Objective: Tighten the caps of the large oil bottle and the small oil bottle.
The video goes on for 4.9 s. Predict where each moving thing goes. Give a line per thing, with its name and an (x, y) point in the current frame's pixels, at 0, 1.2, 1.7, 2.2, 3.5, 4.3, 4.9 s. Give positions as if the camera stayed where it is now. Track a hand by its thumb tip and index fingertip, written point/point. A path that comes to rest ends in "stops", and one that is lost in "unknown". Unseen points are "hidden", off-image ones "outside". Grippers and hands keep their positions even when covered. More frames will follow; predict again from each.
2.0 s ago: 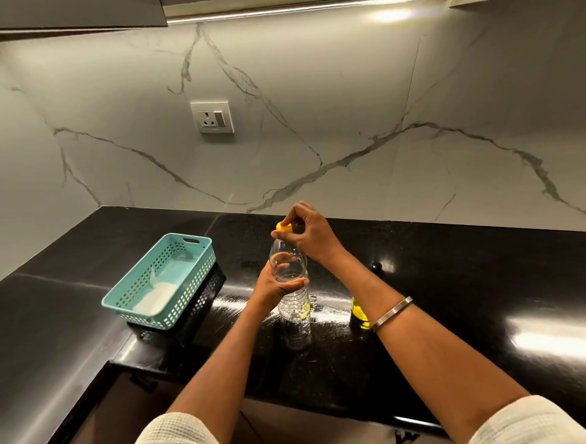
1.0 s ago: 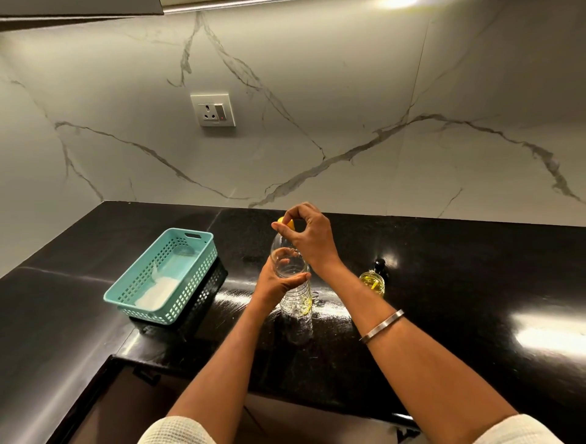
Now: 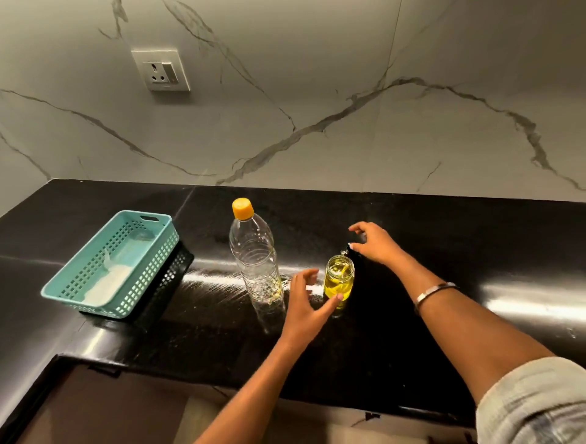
black dispenser cap: (357, 240) (345, 242) (338, 264) (337, 269) (334, 264) (339, 265) (343, 265)
left hand: (342, 297)/(322, 272) (354, 290)/(337, 265) (354, 290)/(337, 263) (353, 290)/(339, 265) (353, 290)/(341, 265) (336, 298)/(318, 267) (248, 330)/(251, 318)
right hand: (350, 247)/(349, 230) (337, 254)/(331, 235) (348, 279)/(325, 261) (352, 279)/(326, 270) (336, 282)/(332, 256) (307, 264)/(314, 242) (232, 323)/(237, 323)

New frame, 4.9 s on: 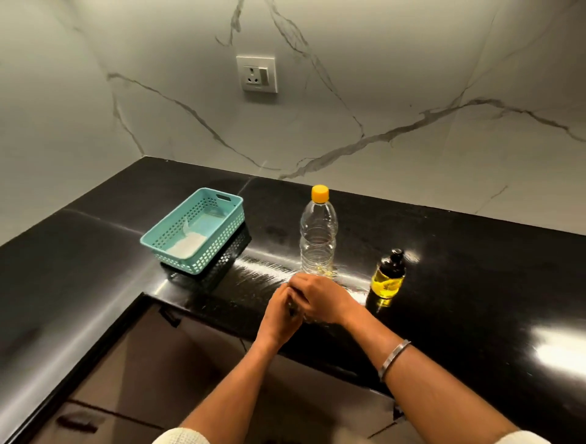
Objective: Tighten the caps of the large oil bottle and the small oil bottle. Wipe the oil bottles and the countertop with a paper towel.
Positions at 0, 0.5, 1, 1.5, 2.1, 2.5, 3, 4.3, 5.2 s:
white paper towel: (187, 244) (187, 244) (187, 244) (181, 252) (179, 242) (180, 236) (182, 234) (267, 143) (354, 199)
left hand: (299, 302)/(302, 294) (212, 258)/(214, 248) (157, 236)/(162, 230) (153, 235)/(163, 230) (154, 236)/(162, 228) (167, 232)/(161, 219) (170, 229)/(175, 215) (268, 200)/(263, 172) (339, 241)/(308, 222)
right hand: (291, 291)/(293, 292) (212, 249)/(215, 248) (190, 236)/(188, 231) (191, 235)/(189, 238) (193, 229)/(190, 230) (194, 228)/(193, 229) (179, 221)/(184, 222) (287, 135)/(283, 141) (375, 197)/(371, 201)

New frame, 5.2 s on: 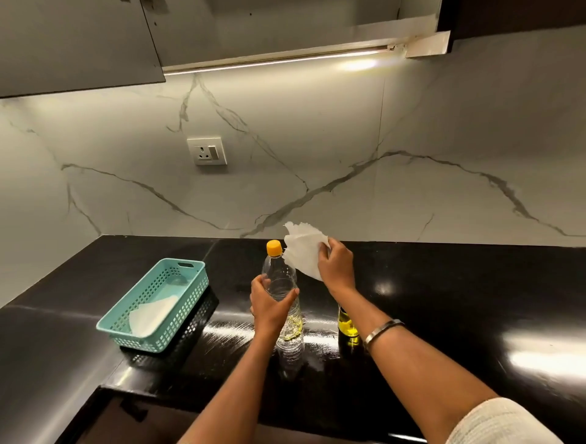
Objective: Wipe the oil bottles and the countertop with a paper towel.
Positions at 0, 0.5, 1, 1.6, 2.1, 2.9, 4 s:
large clear plastic oil bottle: (283, 293) (281, 292) (285, 284) (285, 271) (288, 263) (292, 250) (257, 215)
yellow bottle cap: (274, 247) (266, 229) (279, 213) (289, 206) (289, 199) (279, 179) (234, 164)
white paper towel: (304, 248) (283, 254) (286, 244) (293, 238) (294, 235) (274, 280) (275, 266)
left hand: (299, 289)/(269, 275) (293, 283)/(280, 272) (291, 272)/(286, 258) (299, 262)/(290, 250) (300, 254)/(286, 240) (292, 243)/(289, 222) (273, 218)/(239, 194)
right hand: (321, 244)/(320, 247) (304, 246)/(287, 254) (302, 246)/(291, 244) (306, 240)/(294, 238) (305, 237)/(298, 231) (299, 241)/(275, 259) (278, 268)/(273, 262)

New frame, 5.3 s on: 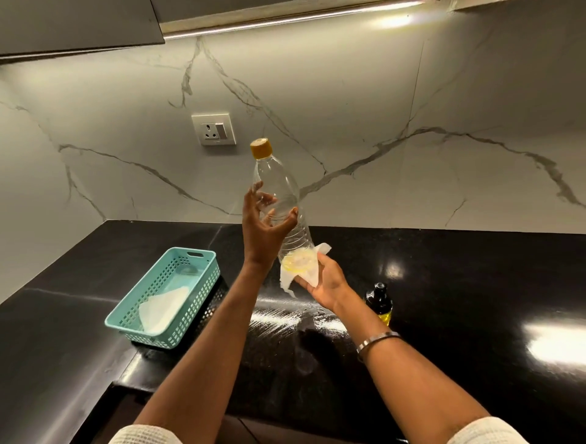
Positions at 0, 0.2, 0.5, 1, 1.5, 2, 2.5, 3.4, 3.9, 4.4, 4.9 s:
large clear plastic oil bottle: (282, 209) (277, 207) (288, 210) (291, 212) (287, 208) (286, 223) (288, 233) (294, 235) stops
yellow bottle cap: (261, 147) (258, 150) (264, 151) (269, 153) (262, 155) (279, 184) (278, 195) (289, 193) stops
white paper towel: (303, 266) (309, 261) (308, 262) (314, 260) (304, 263) (322, 256) (334, 268) (336, 248) (400, 230) (437, 283) (401, 305)
left hand: (296, 212)/(263, 185) (293, 213)/(258, 186) (303, 212)/(271, 187) (307, 214)/(275, 189) (302, 210)/(268, 186) (301, 227)/(270, 202) (301, 234)/(277, 215) (303, 251)/(273, 236) (347, 289)/(326, 275) (396, 328)/(371, 299) (393, 326)/(376, 305)
right hand: (316, 253)/(298, 253) (322, 253)/(305, 253) (327, 245)/(307, 245) (335, 248)/(312, 244) (324, 250)/(300, 247) (319, 266)/(321, 255) (331, 271)/(326, 267) (336, 249)/(336, 244) (404, 239)/(402, 223) (449, 290)/(449, 273) (408, 306)/(389, 303)

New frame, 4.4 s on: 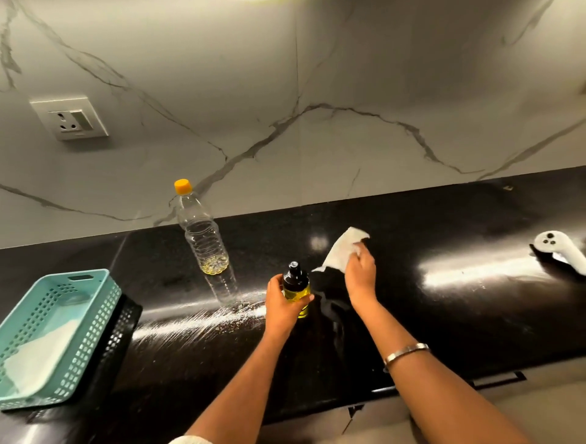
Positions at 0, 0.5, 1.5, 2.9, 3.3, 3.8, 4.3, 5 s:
small glass oil bottle: (296, 292) (296, 291) (305, 267) (298, 256) (277, 254) (265, 254) (284, 263) (279, 261)
black dispenser cap: (295, 275) (296, 274) (306, 248) (297, 233) (275, 232) (263, 232) (279, 237) (276, 238)
white paper towel: (343, 250) (317, 278) (325, 263) (298, 285) (291, 285) (286, 253) (260, 248) (290, 276)
left hand: (315, 300)/(290, 279) (313, 299)/(295, 283) (318, 282)/(306, 259) (313, 267)/(294, 242) (291, 263)/(274, 244) (283, 259)/(265, 247) (296, 273)/(283, 249) (293, 271)/(277, 250)
right hand: (353, 254)/(352, 238) (322, 277)/(306, 278) (329, 254)/(305, 256) (306, 262)/(289, 260) (293, 270)/(282, 270) (292, 255)/(280, 253) (297, 251)/(276, 255) (309, 260)/(285, 262)

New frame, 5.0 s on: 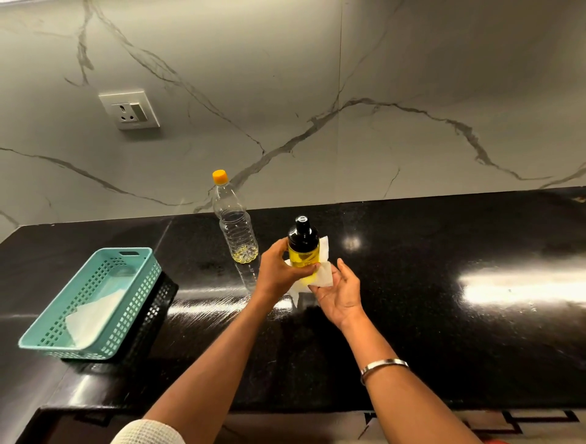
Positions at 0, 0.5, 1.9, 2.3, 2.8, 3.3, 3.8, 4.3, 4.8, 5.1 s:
small glass oil bottle: (304, 256) (303, 258) (300, 272) (301, 272) (301, 273) (299, 273) (297, 268) (290, 270) (295, 271) (299, 261)
black dispenser cap: (303, 233) (303, 238) (301, 254) (299, 258) (298, 258) (300, 255) (296, 249) (291, 253) (293, 249) (299, 242)
white paper towel: (314, 273) (332, 259) (313, 254) (303, 245) (302, 243) (346, 210) (295, 232) (313, 244) (309, 258) (337, 262)
left hand: (318, 268)/(303, 246) (318, 270)/(301, 248) (315, 287)/(305, 260) (319, 283)/(307, 265) (320, 286)/(304, 264) (313, 285)/(300, 261) (311, 280)/(298, 259) (303, 273)/(298, 264) (313, 280)/(297, 263) (314, 271)/(298, 252)
right hand: (335, 259)/(311, 259) (340, 259)/(334, 259) (310, 231)/(307, 240) (299, 246)/(298, 241) (303, 226)/(300, 229) (352, 220)/(348, 213) (314, 250)/(304, 240) (303, 266)/(297, 252) (327, 264)/(321, 264) (356, 263)/(347, 264)

